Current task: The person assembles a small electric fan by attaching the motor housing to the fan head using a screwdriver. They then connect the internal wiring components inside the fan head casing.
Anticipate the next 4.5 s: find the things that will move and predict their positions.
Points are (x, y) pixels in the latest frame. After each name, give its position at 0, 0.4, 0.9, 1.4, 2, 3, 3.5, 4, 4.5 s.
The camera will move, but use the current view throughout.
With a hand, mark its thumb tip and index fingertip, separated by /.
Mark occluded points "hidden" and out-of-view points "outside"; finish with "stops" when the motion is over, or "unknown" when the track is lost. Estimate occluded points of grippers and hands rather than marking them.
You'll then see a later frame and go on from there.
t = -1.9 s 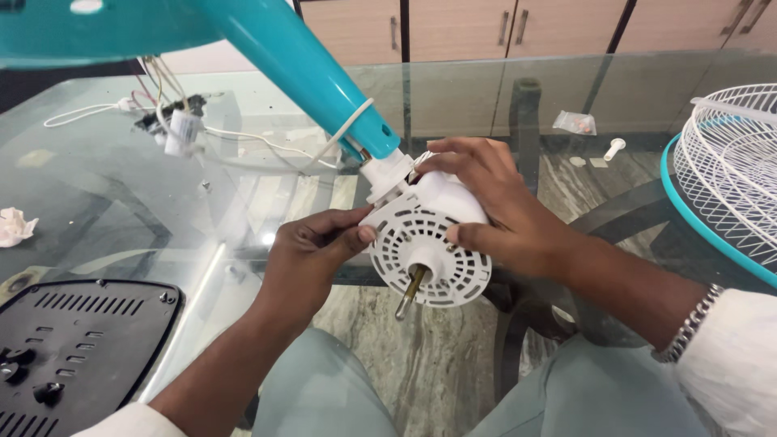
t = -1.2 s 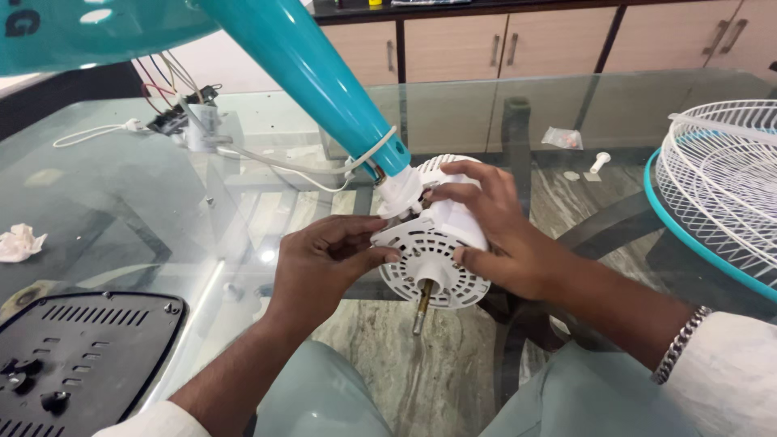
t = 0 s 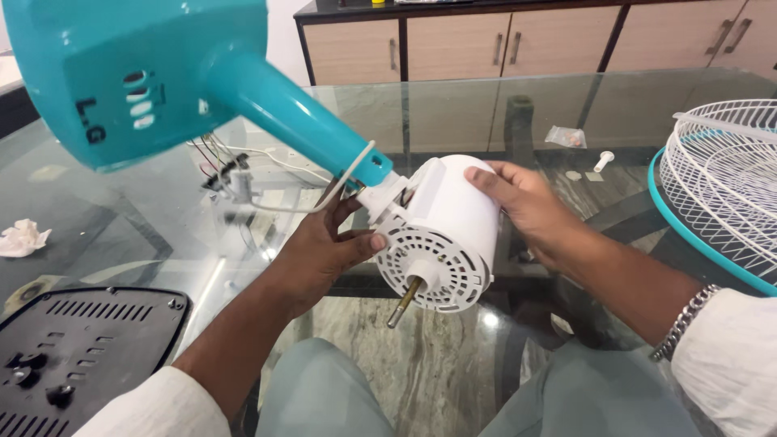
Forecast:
teal fan base and neck: (225, 73) (243, 115) (239, 113) (261, 90) (258, 82) (261, 91) (258, 93) (288, 43) (420, 64)
white fan motor housing: (439, 231) (438, 234) (435, 238) (438, 239) (440, 243) (437, 248) (436, 248) (453, 242) (482, 240)
left hand: (383, 243)/(365, 177) (381, 246)/(355, 181) (381, 251)/(351, 186) (374, 247)/(342, 182) (388, 237)/(360, 182) (383, 235)/(359, 188) (385, 229)/(362, 183) (426, 216)/(392, 162) (464, 189)/(413, 129)
right hand: (473, 172)/(471, 160) (457, 184)/(471, 155) (448, 203)/(447, 169) (483, 223)/(461, 171) (473, 237)/(467, 179) (478, 252)/(471, 182) (493, 229)/(465, 178) (486, 244)/(473, 165) (515, 230)/(493, 161)

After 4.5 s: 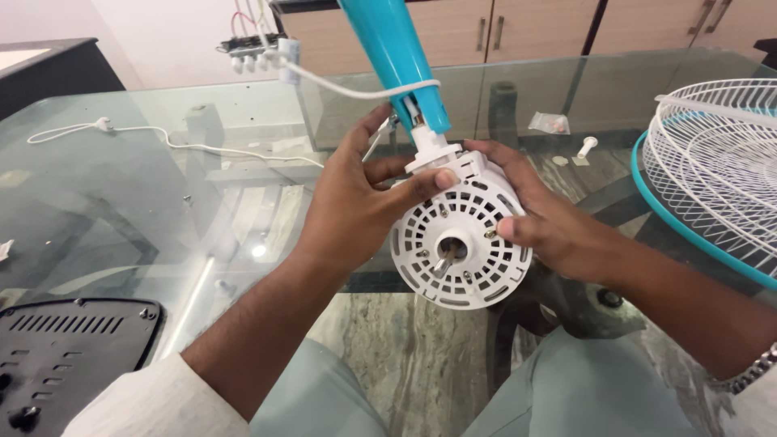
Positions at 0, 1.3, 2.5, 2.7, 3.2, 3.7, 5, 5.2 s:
teal fan base and neck: (388, 42) (476, 34) (476, 45) (480, 46) (482, 52) (486, 48) stops
white fan motor housing: (461, 233) (494, 214) (497, 221) (501, 220) (501, 223) (506, 225) (508, 213) (504, 208)
left hand: (439, 180)/(386, 116) (453, 152)/(466, 143) (458, 164)/(461, 134) (463, 159)/(467, 131) (462, 158)/(469, 131) (462, 160)/(468, 131) (464, 145)/(471, 110) (470, 154)/(458, 123)
right hand: (495, 223)/(474, 147) (535, 204)/(504, 144) (551, 220)/(501, 143) (553, 218)/(501, 151) (551, 224)/(511, 154) (561, 221)/(508, 147) (556, 205)/(503, 160) (557, 193)/(500, 177)

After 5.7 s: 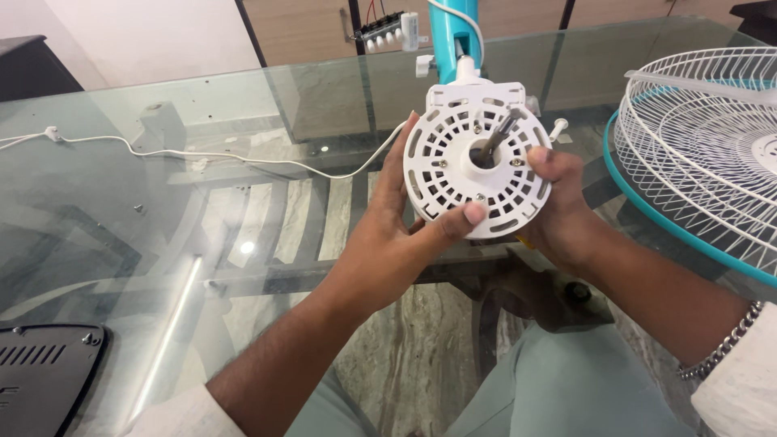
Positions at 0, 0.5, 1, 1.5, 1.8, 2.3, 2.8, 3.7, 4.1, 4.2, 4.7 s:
teal fan base and neck: (454, 24) (463, 25) (469, 29) (474, 26) (472, 25) (469, 28) (468, 26) (468, 23) (456, 26) (462, 27) (464, 29)
white fan motor housing: (476, 164) (484, 156) (491, 162) (489, 158) (487, 154) (490, 156) (489, 157) (485, 156) (468, 154) (472, 150) (478, 150)
left hand: (477, 212)/(414, 119) (482, 212)/(417, 113) (497, 223)/(427, 110) (455, 206)/(416, 114) (456, 206)/(415, 115) (440, 207)/(419, 115) (443, 219)/(418, 121) (467, 221)/(412, 119) (513, 222)/(409, 119) (518, 213)/(412, 117) (522, 216)/(416, 119)
right hand: (534, 133)/(463, 136) (539, 124)/(466, 128) (545, 130)/(474, 133) (546, 132)/(474, 144) (549, 128)/(476, 141) (550, 125)/(476, 138) (547, 132)/(477, 135) (538, 125)/(464, 122) (530, 127)/(457, 129) (531, 126)/(457, 130) (539, 127)/(461, 136)

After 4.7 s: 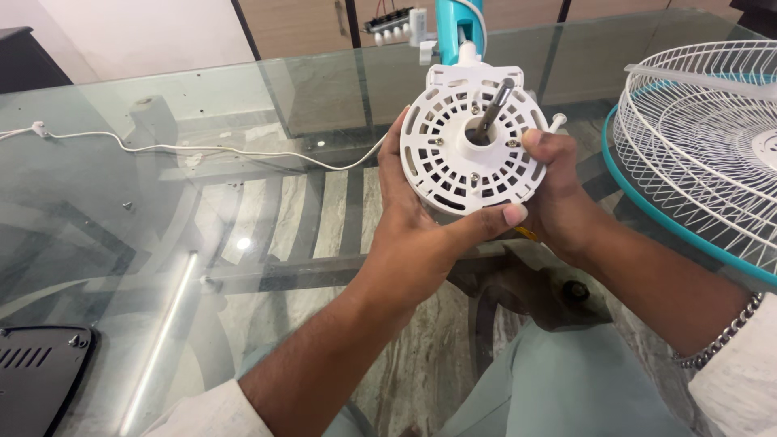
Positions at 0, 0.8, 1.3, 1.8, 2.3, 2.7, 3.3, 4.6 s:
teal fan base and neck: (459, 19) (443, 16) (351, 23) (177, 19) (119, 130) (120, 175) (114, 185) (113, 192)
white fan motor housing: (474, 143) (467, 149) (417, 177) (388, 213) (402, 206) (406, 195) (412, 195) (408, 205)
yellow-handled screwdriver: (524, 231) (524, 231) (524, 231) (524, 231) (524, 231) (524, 231) (506, 196) hidden
left hand: (519, 209)/(410, 112) (498, 242)/(395, 109) (308, 86)/(372, 121) (315, 130)/(357, 157) (309, 172)/(355, 171) (308, 183)/(357, 174) (297, 222)/(255, 196) (6, 175)/outside
right hand: (535, 119)/(457, 129) (505, 147)/(454, 146) (456, 162)/(417, 99) (410, 214)/(391, 133) (423, 232)/(381, 136) (433, 171)/(415, 102) (525, 214)/(524, 180) (422, 167)/(445, 126)

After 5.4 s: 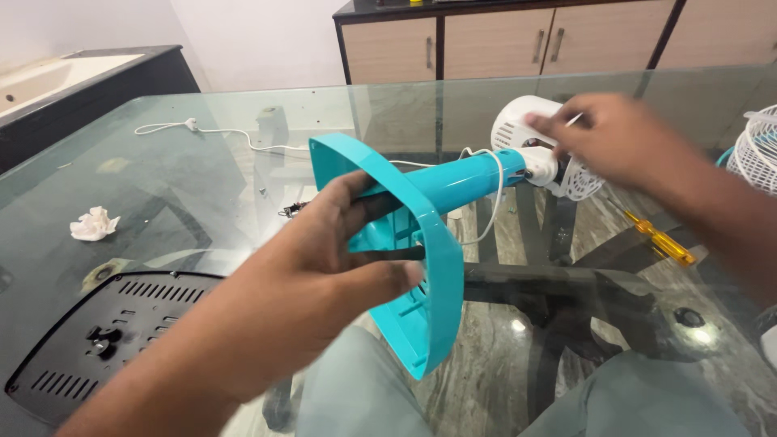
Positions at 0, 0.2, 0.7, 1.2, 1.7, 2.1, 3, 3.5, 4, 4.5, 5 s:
teal fan base and neck: (395, 237) (400, 236) (400, 236) (400, 236) (400, 236) (393, 243) (497, 191) (561, 178) (556, 216) (581, 211) (606, 204)
white fan motor housing: (540, 143) (540, 143) (540, 143) (540, 143) (540, 143) (540, 143) hidden hidden (575, 102) (557, 101) (551, 99)
white power cord: (498, 194) (491, 195) (487, 89) (444, 122) (454, 204) outside (228, 232) (243, 260) (238, 251) (301, 173) (236, 220)
left hand: (401, 270)/(389, 194) (343, 213)/(351, 197) (346, 121)/(365, 72) (391, 99)/(371, 115) (325, 181)/(358, 142) outside/(326, 401) (185, 211)/(189, 220) (398, 432)/(383, 381) (331, 315)/(338, 312) (287, 175)/(292, 181) (376, 299)/(387, 302)
right hand: (533, 129)/(555, 136) (490, 188)/(502, 191) (519, 110)/(487, 115) (494, 135)/(473, 143) (491, 288)/(471, 283) (469, 304)/(439, 229) (638, 178)/(614, 121) (731, 161)/(710, 111) (695, 208)/(672, 159) (717, 203)/(692, 170) (755, 191)/(727, 156)

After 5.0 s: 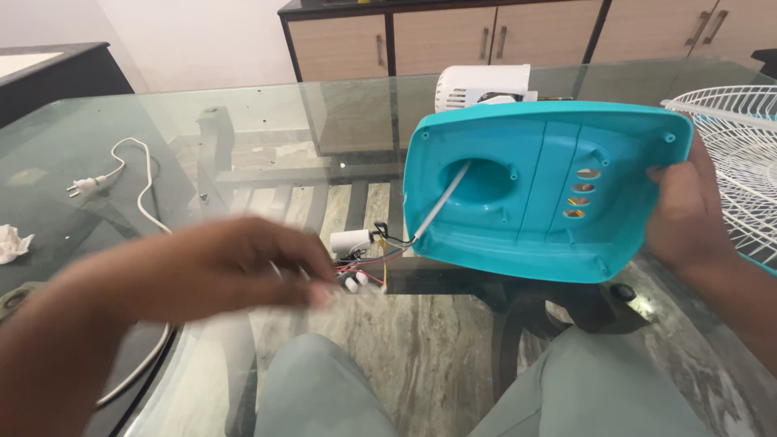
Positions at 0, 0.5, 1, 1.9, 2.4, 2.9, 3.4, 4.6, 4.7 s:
teal fan base and neck: (540, 188) (538, 182) (538, 182) (516, 177) (512, 166) (507, 167) (507, 167) (499, 173) (505, 175)
white power cord: (155, 221) (177, 240) stops
white cylindrical capacitor: (350, 243) (350, 243) (356, 239) (387, 188) (398, 191) (433, 156) (429, 175) (381, 173) (389, 179)
left hand: (313, 295)/(330, 297) (344, 250)/(322, 230) (345, 257)/(368, 226) (380, 215)/(384, 189) (393, 221)/(385, 204) (438, 184)/(417, 139) (434, 198)/(407, 153) (383, 193)/(355, 128) (386, 204)/(363, 138)
right hand: (666, 169)/(643, 138) (672, 153)/(717, 110) (424, 390)/(420, 357) (540, 284)/(497, 261) (525, 272)/(491, 250) (494, 286)/(487, 271) (489, 298)/(479, 281) (547, 202)/(606, 158) (548, 202)/(583, 166)

